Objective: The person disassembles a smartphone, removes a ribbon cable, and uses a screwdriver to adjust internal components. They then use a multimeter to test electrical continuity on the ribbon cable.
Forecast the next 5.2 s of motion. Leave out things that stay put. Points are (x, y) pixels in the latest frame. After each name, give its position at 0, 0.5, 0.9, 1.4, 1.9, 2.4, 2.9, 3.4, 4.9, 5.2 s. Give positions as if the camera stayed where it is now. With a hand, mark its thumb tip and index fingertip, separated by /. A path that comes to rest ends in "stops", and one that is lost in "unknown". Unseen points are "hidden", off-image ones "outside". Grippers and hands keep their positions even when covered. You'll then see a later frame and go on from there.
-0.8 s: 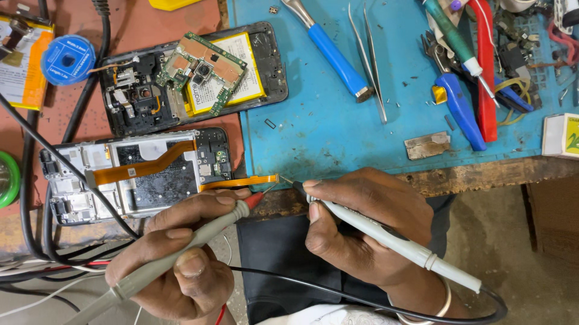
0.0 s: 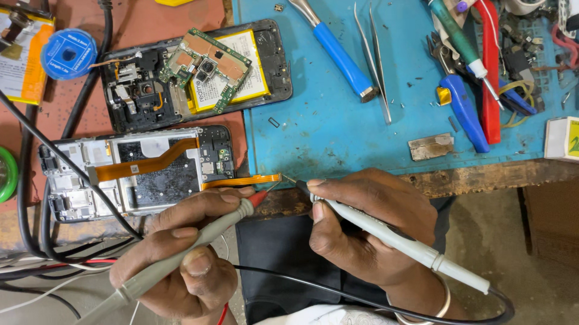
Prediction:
grey multimeter probe with black tip: (393, 237) (390, 237) (388, 239) (394, 236) (394, 237) (394, 238) (394, 237) (398, 240) (392, 240) (381, 246)
right hand: (311, 203)/(322, 182) (308, 206)/(319, 180) (311, 207)/(320, 184) (312, 206)/(324, 180) (311, 207)/(323, 181) (312, 207)/(323, 184) (314, 205)/(324, 183) (312, 209)/(324, 184) (315, 210)/(325, 191) (334, 207)/(345, 197)

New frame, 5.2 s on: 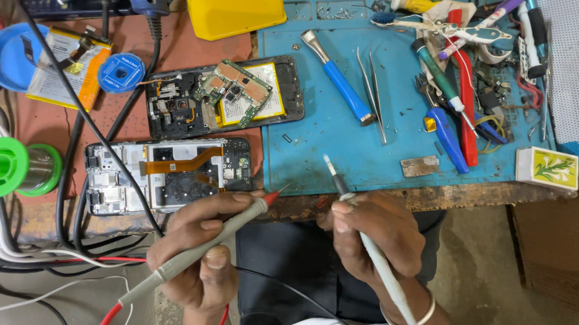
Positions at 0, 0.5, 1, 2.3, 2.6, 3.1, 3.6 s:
grey multimeter probe with red tip: (197, 250) (241, 319) outside outside outside outside hidden
grey multimeter probe with black tip: (374, 250) (336, 243) (257, 283) outside stops
phone frame with orange ribbon cables: (169, 176) (169, 176) (169, 176) (169, 176) (163, 186) (212, 200) (239, 178)
left hand: (218, 251)/(206, 225) outside outside/(218, 324) outside (174, 267)/(169, 251) (225, 251)/(219, 220) (225, 232)/(225, 194)
right hand: (334, 213)/(343, 203) (304, 245)/(323, 218) (230, 317)/outside (224, 232)/(234, 155) (220, 232)/(227, 150) (246, 277)/(297, 207) (324, 276)/(365, 233)

